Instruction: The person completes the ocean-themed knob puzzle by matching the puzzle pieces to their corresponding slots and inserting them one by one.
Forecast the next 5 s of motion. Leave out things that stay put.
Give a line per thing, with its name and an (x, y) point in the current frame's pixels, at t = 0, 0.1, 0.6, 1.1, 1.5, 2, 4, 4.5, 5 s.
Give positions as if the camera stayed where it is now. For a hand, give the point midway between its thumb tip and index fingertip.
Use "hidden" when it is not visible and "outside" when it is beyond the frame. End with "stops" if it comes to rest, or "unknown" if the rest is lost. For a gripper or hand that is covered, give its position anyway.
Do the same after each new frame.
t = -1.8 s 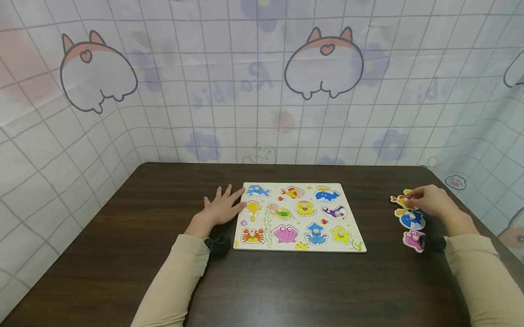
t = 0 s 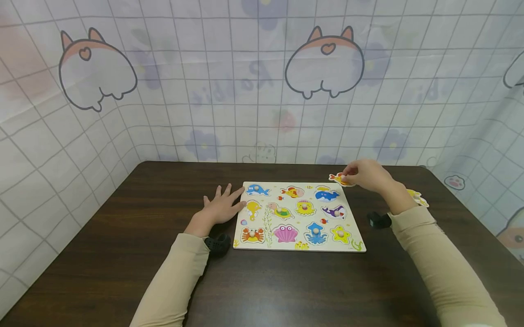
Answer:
orange and yellow fish puzzle piece: (342, 180) (336, 178) (316, 181) (302, 184) (296, 189) (294, 191) stops
right hand: (338, 178) (332, 177) (314, 180) (301, 183) (295, 187) (291, 189) (303, 178) (325, 176) (350, 177)

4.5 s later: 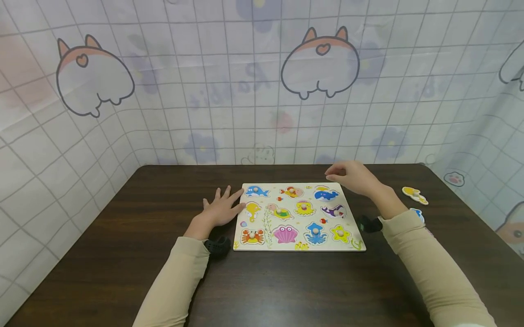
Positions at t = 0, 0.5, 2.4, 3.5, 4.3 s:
yellow seahorse puzzle piece: (415, 195) hidden hidden (413, 186) (385, 180)
right hand: (323, 176) (348, 176) unknown

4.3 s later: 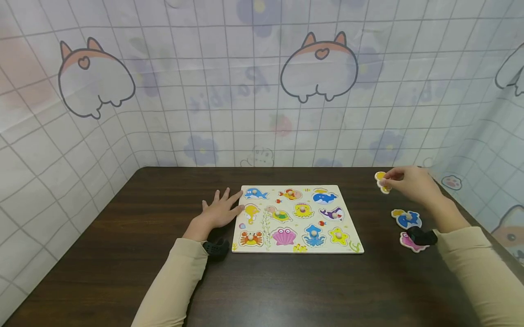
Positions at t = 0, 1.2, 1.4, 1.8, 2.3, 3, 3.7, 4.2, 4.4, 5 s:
yellow seahorse puzzle piece: (383, 183) (305, 188) (294, 189) (276, 200) (260, 210) (251, 214) stops
right hand: (377, 180) (302, 188) (292, 189) (272, 199) (258, 207) (251, 210) (249, 212) (250, 203) (253, 201) (286, 194)

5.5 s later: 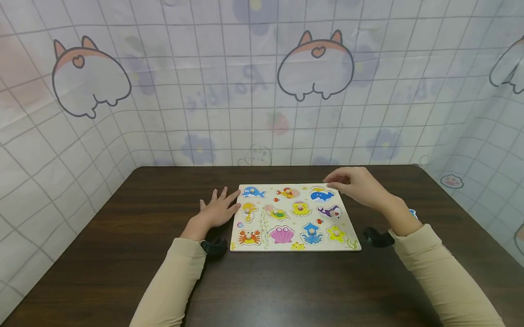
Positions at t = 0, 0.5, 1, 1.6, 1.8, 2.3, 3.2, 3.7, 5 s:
blue whale puzzle piece: (413, 213) (413, 213) (413, 213) (413, 213) (403, 216) (403, 216) (384, 194) (360, 185) (322, 191)
right hand: (324, 185) (362, 187) (387, 200) (399, 210) (398, 212) (397, 212) (380, 192) (358, 184) (322, 187)

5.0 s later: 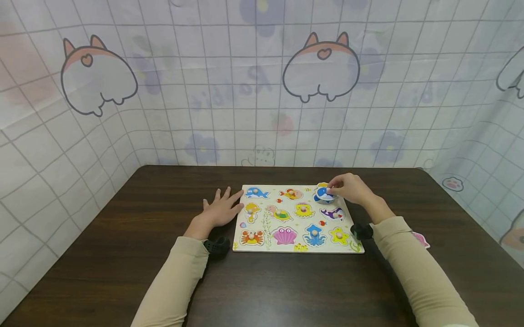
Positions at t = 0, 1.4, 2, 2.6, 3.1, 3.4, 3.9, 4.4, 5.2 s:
pink seashell puzzle piece: (420, 240) (420, 240) (420, 240) (420, 240) (420, 240) (420, 240) (420, 240) (415, 241) (410, 235)
right hand: (325, 189) (322, 194) (322, 194) (330, 191) (349, 200) (368, 208) (402, 228) (406, 236) (401, 231)

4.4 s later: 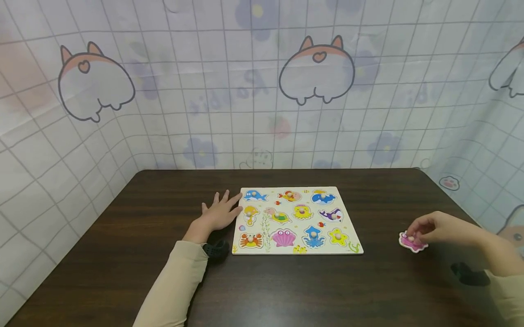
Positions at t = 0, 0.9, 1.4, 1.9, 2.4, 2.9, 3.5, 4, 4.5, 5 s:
pink seashell puzzle piece: (413, 241) (408, 234) (372, 224) (343, 219) (314, 223) (297, 229) (288, 235) (285, 237) stops
right hand: (405, 236) (399, 230) (366, 220) (338, 216) (310, 220) (295, 227) (287, 231) (283, 232) stops

